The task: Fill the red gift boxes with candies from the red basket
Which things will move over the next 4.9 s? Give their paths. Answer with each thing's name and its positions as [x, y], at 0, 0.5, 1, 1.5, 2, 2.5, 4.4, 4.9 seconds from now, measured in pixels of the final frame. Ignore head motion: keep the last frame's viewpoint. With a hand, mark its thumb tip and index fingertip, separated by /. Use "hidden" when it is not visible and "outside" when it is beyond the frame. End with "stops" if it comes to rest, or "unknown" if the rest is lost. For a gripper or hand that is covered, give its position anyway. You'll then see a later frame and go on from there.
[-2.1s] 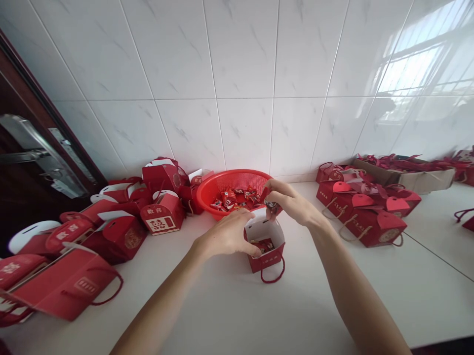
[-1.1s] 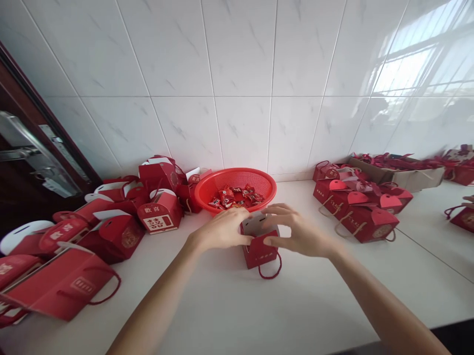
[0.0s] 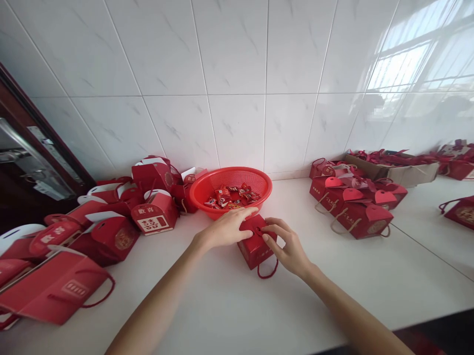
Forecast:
red gift box with round gold emblem: [256, 244] [264, 248] [262, 250] [259, 256] [248, 261] [265, 250] [415, 221] [410, 222]
left hand: [252, 234]/[259, 211] [263, 233]/[264, 226] [256, 229]/[249, 233] [246, 216]/[242, 213] [248, 212]/[249, 204] [266, 232]/[264, 227] [278, 278]/[284, 282] [279, 279]/[284, 284]
right hand: [265, 235]/[259, 234] [282, 216]/[282, 221] [275, 226]/[274, 225] [293, 211]/[289, 206] [252, 221]/[253, 207] [261, 218]/[261, 209] [417, 191]/[414, 191] [405, 190]/[401, 192]

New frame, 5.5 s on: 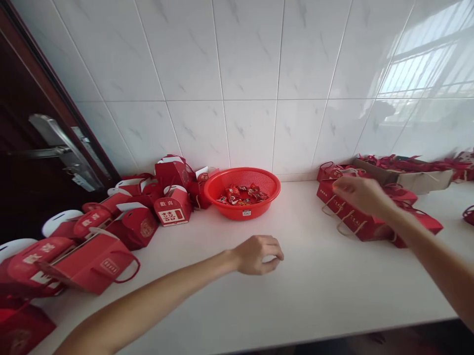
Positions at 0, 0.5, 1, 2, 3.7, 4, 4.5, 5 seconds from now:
red arched gift box with cream label: [172, 207] [172, 207] [178, 214] [244, 245] [234, 246] stops
bunch of red candy packets: hidden hidden hidden hidden hidden hidden [247, 201] [239, 190]
left hand: [277, 260]/[282, 267] [188, 193]/[188, 196] [175, 210]/[170, 215] [240, 228]/[228, 241] unknown
right hand: [337, 192]/[333, 193] outside unknown

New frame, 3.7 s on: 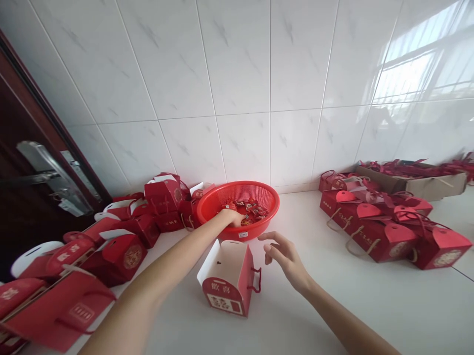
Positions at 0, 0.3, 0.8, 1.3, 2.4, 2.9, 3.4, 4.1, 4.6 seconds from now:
bunch of red candy packets: hidden hidden [245, 219] [235, 207] [276, 233] stops
right hand: [264, 244]/[259, 243] [262, 246]/[258, 244] [262, 249]/[258, 248] [262, 251]/[258, 250] [272, 235]/[269, 237] [272, 235]/[271, 238] stops

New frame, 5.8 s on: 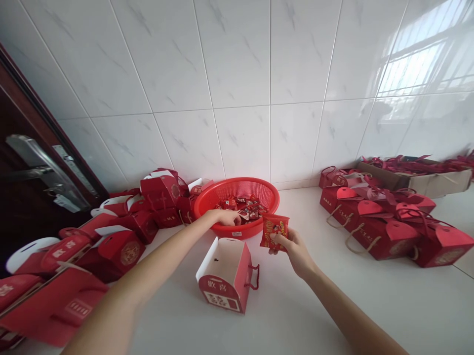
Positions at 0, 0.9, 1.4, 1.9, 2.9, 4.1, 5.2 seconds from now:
left hand: [231, 233]/[237, 232] [239, 212]/[243, 205] [240, 229]/[247, 228] [240, 231]/[241, 230] [266, 217]/[267, 212] [242, 202]/[246, 201] [250, 204]/[250, 200]
right hand: [271, 234]/[272, 237] [271, 233]/[271, 236] [270, 234]/[271, 237] [271, 234]/[272, 236] [274, 230]/[271, 229] [278, 222]/[274, 225] [278, 221]/[274, 226]

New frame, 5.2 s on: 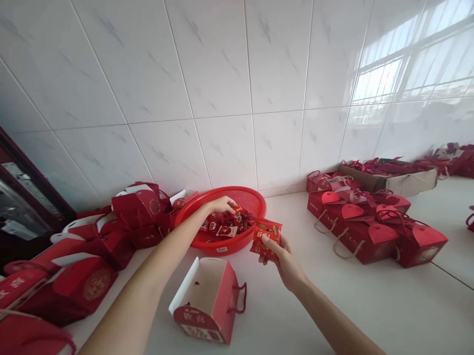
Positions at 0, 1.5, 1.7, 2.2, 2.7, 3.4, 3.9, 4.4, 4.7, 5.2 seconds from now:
left hand: [237, 216]/[237, 211] [252, 233]/[256, 223] [262, 236]/[265, 227] [259, 226]/[265, 225] [208, 233]/[215, 224] [209, 223]/[208, 224] [217, 220]/[222, 215] [224, 222]/[231, 217] [217, 220]/[225, 220] [212, 221]/[219, 225]
right hand: [263, 235]/[261, 239] [259, 242]/[257, 241] [258, 245]/[257, 243] [262, 237]/[258, 239] stops

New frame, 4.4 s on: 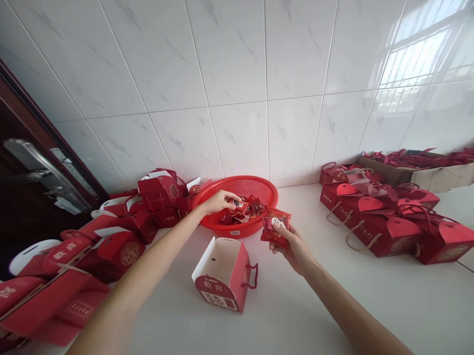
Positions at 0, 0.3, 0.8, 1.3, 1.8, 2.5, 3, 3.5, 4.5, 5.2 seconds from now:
red arched gift box with cream label: [221, 275] [221, 275] [221, 275] [221, 275] [221, 275] [221, 275] [221, 275] [248, 288] [249, 278] [244, 276]
bunch of red candy packets: [276, 226] [275, 225] [276, 226] [277, 224] [278, 223] [276, 226] [276, 227] [225, 257] [246, 280] [243, 275]
left hand: [236, 207]/[243, 203] [230, 206]/[237, 206] [225, 207]/[231, 210] [249, 207]/[256, 204] [246, 216]/[239, 214] [232, 204]/[230, 206] [216, 247]/[213, 260] [234, 292]/[244, 259] [233, 296]/[245, 235] [234, 295]/[249, 243]
right hand: [273, 223]/[272, 228] [273, 223]/[272, 228] [274, 223]/[273, 228] [275, 221]/[274, 227] [274, 222]/[274, 225] [269, 230]/[272, 229] [268, 232]/[271, 228] [227, 275]/[221, 252] [252, 274]/[242, 274] [259, 277]/[240, 262]

